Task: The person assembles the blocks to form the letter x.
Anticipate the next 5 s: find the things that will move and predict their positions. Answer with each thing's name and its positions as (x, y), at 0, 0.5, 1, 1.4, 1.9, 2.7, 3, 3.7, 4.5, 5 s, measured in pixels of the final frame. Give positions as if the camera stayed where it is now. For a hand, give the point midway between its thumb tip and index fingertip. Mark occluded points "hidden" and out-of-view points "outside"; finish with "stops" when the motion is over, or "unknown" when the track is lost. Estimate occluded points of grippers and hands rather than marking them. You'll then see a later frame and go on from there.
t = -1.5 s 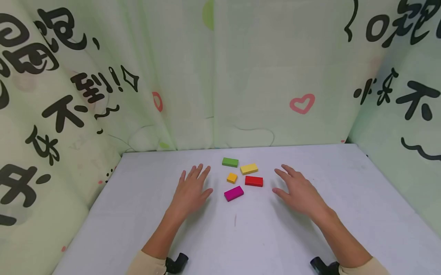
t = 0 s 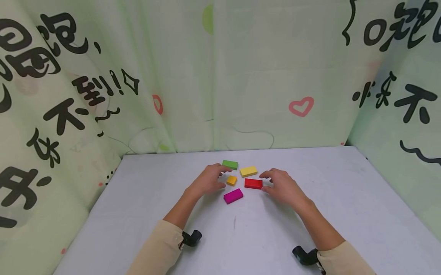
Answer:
small orange square block: (232, 181) (232, 181) (232, 181) (232, 181) (232, 181) (235, 186) (238, 194) (245, 210) stops
left hand: (235, 177) (239, 178) (241, 179) (241, 180) (240, 181) (244, 186) (248, 193) (253, 211) (253, 212) (247, 215)

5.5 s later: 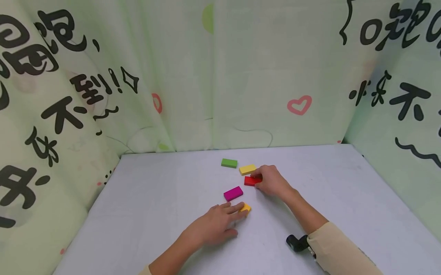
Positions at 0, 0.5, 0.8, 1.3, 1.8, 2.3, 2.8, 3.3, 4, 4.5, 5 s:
red rectangular block: (253, 181) (252, 181) (253, 181) (258, 187) (263, 194) (264, 203) (264, 210) (264, 213) (262, 215) (259, 218) (258, 219)
right hand: (258, 180) (258, 180) (258, 181) (263, 186) (267, 194) (269, 203) (269, 211) (267, 213) (267, 215) (264, 217) (263, 218)

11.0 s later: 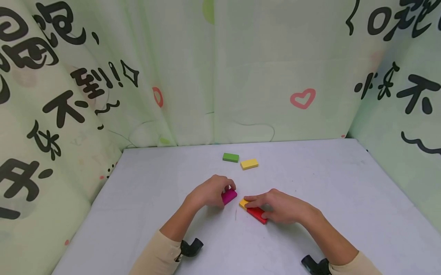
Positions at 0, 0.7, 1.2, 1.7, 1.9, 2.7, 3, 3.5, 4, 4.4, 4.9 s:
magenta rectangular block: (229, 196) (227, 207) (230, 212) (231, 214) (230, 214) (236, 215) stops
left hand: (236, 197) (236, 208) (238, 213) (238, 213) (237, 211) (241, 212) (242, 213) (242, 213) (242, 213) (241, 213) (240, 208)

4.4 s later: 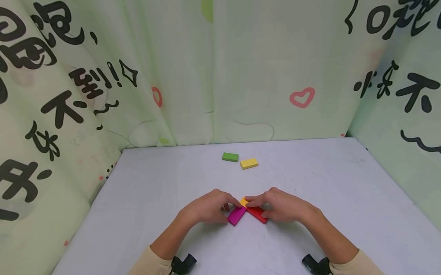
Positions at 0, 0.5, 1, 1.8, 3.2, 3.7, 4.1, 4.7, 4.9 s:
right hand: (258, 208) (259, 208) (261, 204) (263, 201) (258, 164) stops

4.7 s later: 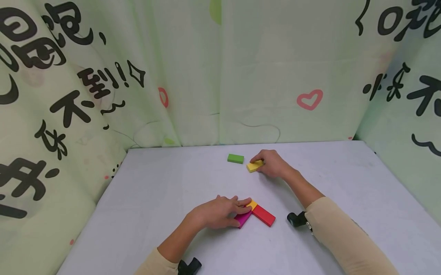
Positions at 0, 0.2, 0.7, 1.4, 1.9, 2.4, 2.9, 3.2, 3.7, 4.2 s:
yellow rectangular block: (255, 166) (256, 167) (257, 172) (259, 180) (259, 188) (259, 192) stops
right hand: (259, 165) (260, 166) (261, 170) (264, 179) (263, 186) (263, 191) (262, 193) stops

